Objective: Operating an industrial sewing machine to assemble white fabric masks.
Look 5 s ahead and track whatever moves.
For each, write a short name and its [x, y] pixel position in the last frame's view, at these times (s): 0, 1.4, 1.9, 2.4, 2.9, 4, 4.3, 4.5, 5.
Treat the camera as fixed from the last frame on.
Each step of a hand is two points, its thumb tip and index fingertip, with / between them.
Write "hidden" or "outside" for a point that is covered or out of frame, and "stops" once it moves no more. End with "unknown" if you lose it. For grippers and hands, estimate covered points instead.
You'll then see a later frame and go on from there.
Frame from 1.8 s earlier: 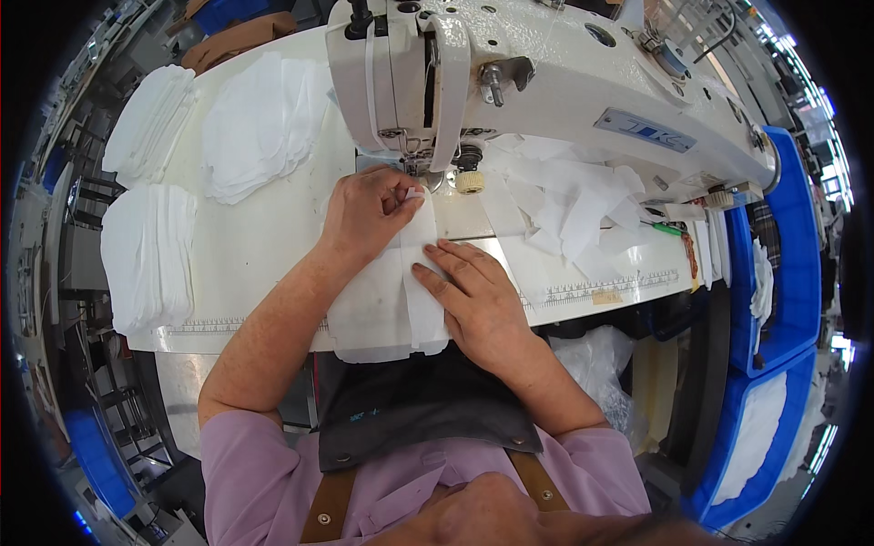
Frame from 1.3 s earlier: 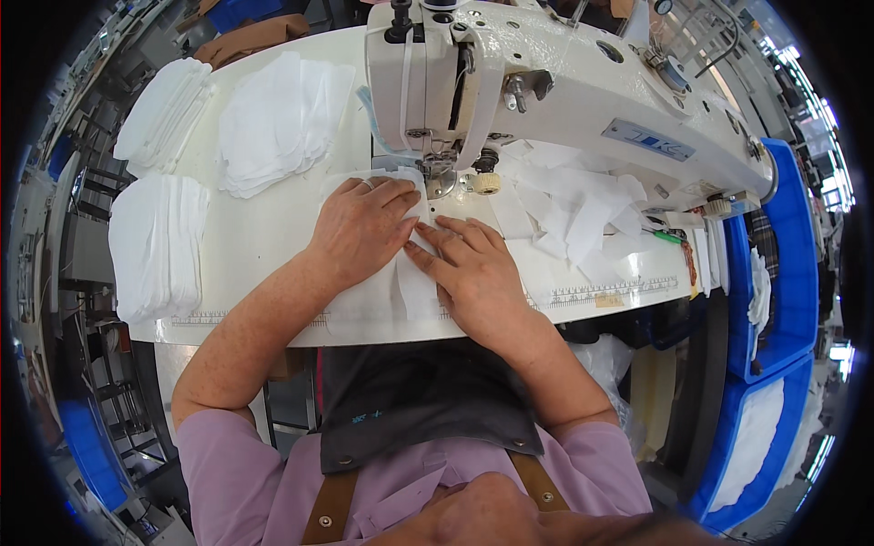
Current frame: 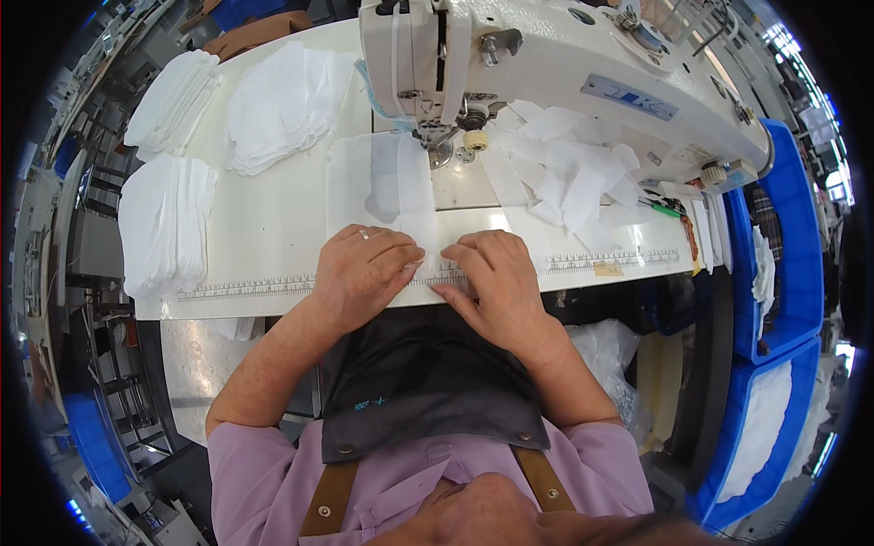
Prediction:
white fabric mask panel with edge strip: [382, 212] [381, 213] [370, 147] [384, 121] [349, 91] [273, 101] stops
white fabric strip: hidden hidden hidden hidden hidden [523, 197] [503, 227] [500, 216] [453, 191]
left hand: [408, 265]/[415, 254] [416, 230]/[422, 194] [411, 202]/[421, 170] [379, 99]/[372, 85] [341, 74]/[334, 51] [273, 117]/[260, 87] [221, 191]/[210, 173] [144, 220]/[136, 214] [149, 227]/[148, 224]
right hand: [440, 290]/[444, 241] [437, 283]/[436, 259] [432, 233]/[433, 197] [425, 223]/[435, 178] [431, 218]/[436, 171] [506, 230]/[517, 203] [487, 258]/[500, 239] [487, 240]/[500, 214] [473, 213]/[479, 195]

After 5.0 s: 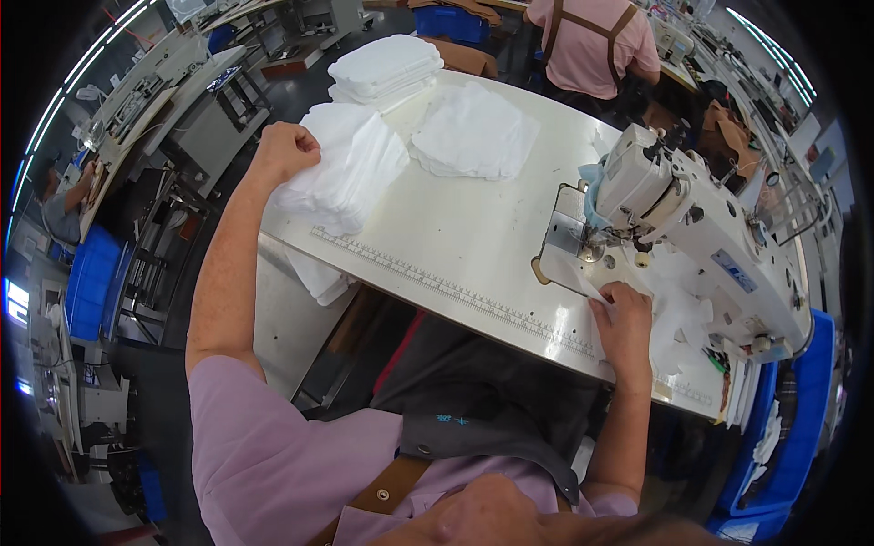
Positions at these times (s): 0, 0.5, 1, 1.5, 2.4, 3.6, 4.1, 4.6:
white fabric mask panel: [325, 161] [323, 144] [310, 107] [446, 200] [519, 298] [510, 292] [508, 293] [515, 293]
white fabric strip: [584, 284] [545, 290] [536, 274] [527, 260] [579, 336] [536, 309] [534, 308] [548, 302]
left hand: [311, 156]/[309, 152] [309, 114]/[309, 116] [264, 79]/[276, 80] [435, 199]/[439, 198] [560, 295]/[549, 295] [549, 261]/[544, 254] [549, 263]/[544, 254] [551, 269]/[562, 258]
right hand: [590, 307]/[601, 295] [529, 312]/[533, 278] [340, 173]/[342, 154] [519, 231]/[515, 213] [571, 356]/[567, 322] [545, 338]/[542, 304] [543, 338]/[538, 308] [555, 331]/[549, 307]

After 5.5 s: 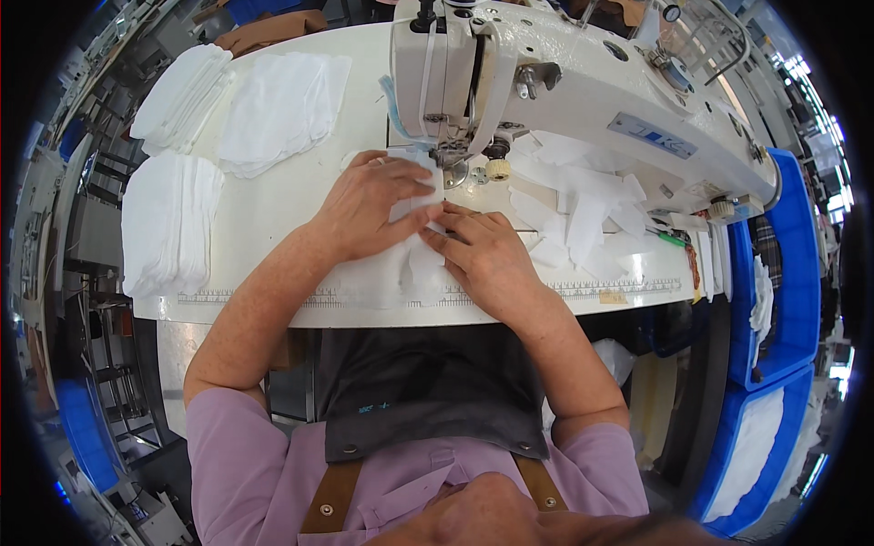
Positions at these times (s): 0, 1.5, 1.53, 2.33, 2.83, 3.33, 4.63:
white fabric mask panel: [382, 248] [392, 223] [392, 219] [385, 163] [398, 143] [394, 107] [282, 108]
white fabric strip: [421, 232] [429, 226] [431, 224] [417, 171] [425, 148] hidden hidden
left hand: [418, 214]/[424, 187] [416, 286]/[432, 273] [418, 281]/[432, 268] [421, 223]/[430, 190] [404, 131]/[393, 103] [389, 84]/[381, 79] [170, 222]/[169, 218]
right hand: [443, 260]/[428, 234] [445, 317]/[446, 280] [444, 315]/[446, 279] [447, 255]/[447, 228] [436, 234]/[450, 197] [449, 231]/[453, 198] [228, 269]/[218, 249]

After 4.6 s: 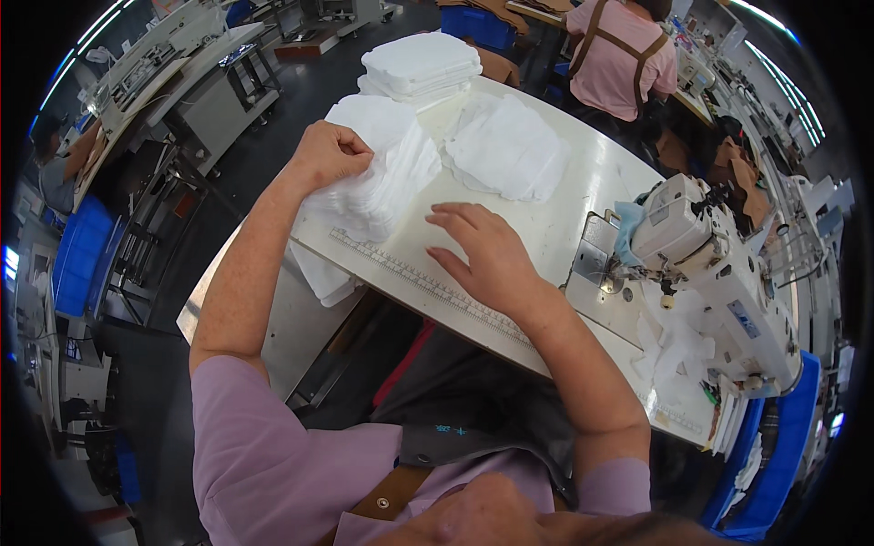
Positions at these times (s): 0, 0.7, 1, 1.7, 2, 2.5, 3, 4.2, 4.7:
white fabric mask panel: [358, 150] [255, 39] [424, 104] [563, 297] [569, 288] [569, 288] [569, 288] [542, 303] [545, 301]
white fabric strip: hidden hidden hidden [646, 343] [645, 347] [639, 362] [599, 343] [572, 314] [573, 313]
left hand: [364, 162]/[363, 158] [201, 34]/[203, 33] [443, 124]/[447, 120] [559, 340]/[580, 314] [626, 340]/[640, 331] [602, 324]/[620, 327] [576, 334]/[597, 328] [583, 268]/[574, 258] [582, 272]/[572, 261]
right hand: [433, 248]/[435, 226] [379, 165]/[386, 172] [431, 223]/[442, 213] [657, 375]/[673, 366] [645, 372]/[659, 353] [650, 372]/[661, 354] [593, 368]/[620, 339] [571, 347]/[574, 317] [570, 347]/[573, 317]

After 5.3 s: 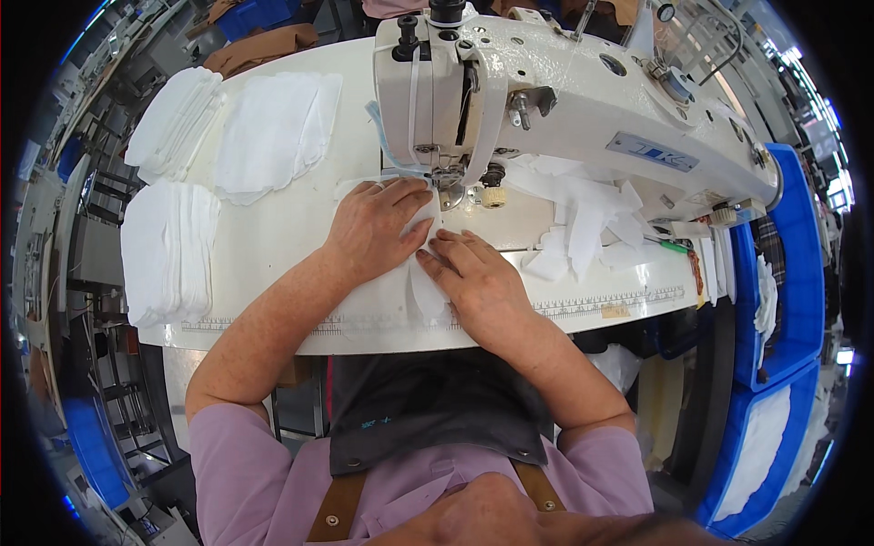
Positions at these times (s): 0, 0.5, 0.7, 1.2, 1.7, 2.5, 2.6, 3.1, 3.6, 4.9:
white fabric mask panel: [385, 266] [385, 270] [389, 244] [389, 251] [390, 248] [386, 218] [384, 204] [391, 157] [392, 125] [278, 129]
white fabric strip: [429, 257] [424, 257] [425, 249] [427, 251] [427, 249] [421, 220] [416, 204] [418, 169] hidden hidden
left hand: [422, 222]/[427, 198] [420, 223]/[422, 199] [432, 314]/[432, 265] [420, 305]/[431, 297] [422, 312]/[435, 299] [424, 247]/[430, 220] [422, 238]/[429, 211] [404, 162]/[383, 135] [385, 115]/[376, 114] [168, 247]/[165, 244]
right hand: [446, 286]/[427, 252] [445, 284]/[427, 248] [445, 287]/[431, 250] [452, 349]/[448, 308] [454, 353]/[450, 316] [450, 308]/[447, 279] [448, 294]/[446, 264] [438, 264]/[446, 216] [443, 258]/[449, 215] [367, 300]/[346, 278]

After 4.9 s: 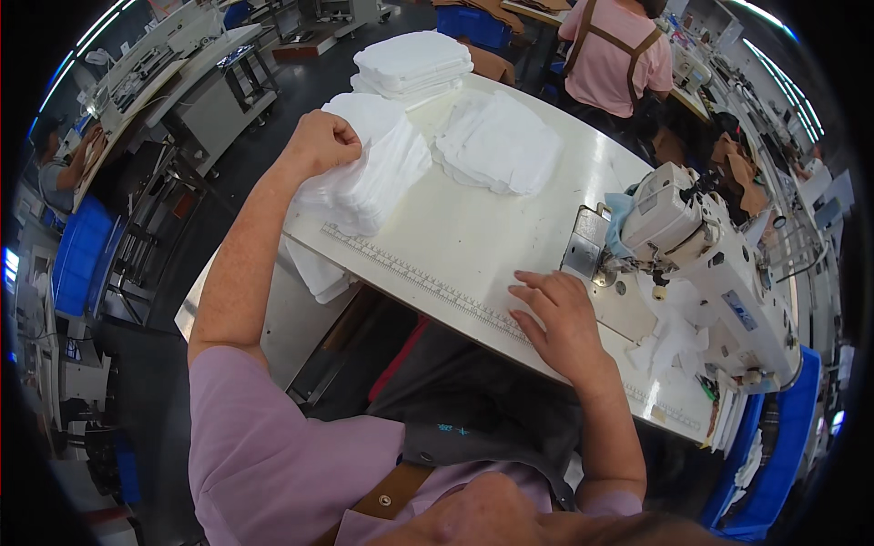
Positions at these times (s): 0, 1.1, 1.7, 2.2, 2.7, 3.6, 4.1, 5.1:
white fabric mask panel: [352, 147] [363, 141] [361, 137] [413, 110] [532, 285] [519, 313] [535, 314] [538, 295]
left hand: [349, 156]/[346, 151] [360, 168]/[357, 161] [332, 115]/[333, 119] [391, 41]/[404, 46] [527, 342]/[549, 305] [509, 388]/[509, 351] [508, 391]/[515, 352] [611, 354]/[609, 344]
right hand: [520, 313]/[521, 288] [379, 177]/[384, 173] [378, 180]/[388, 171] [406, 214]/[414, 203] [619, 383]/[635, 368] [551, 327]/[568, 270] [591, 339]/[595, 309] [620, 373]/[639, 343]

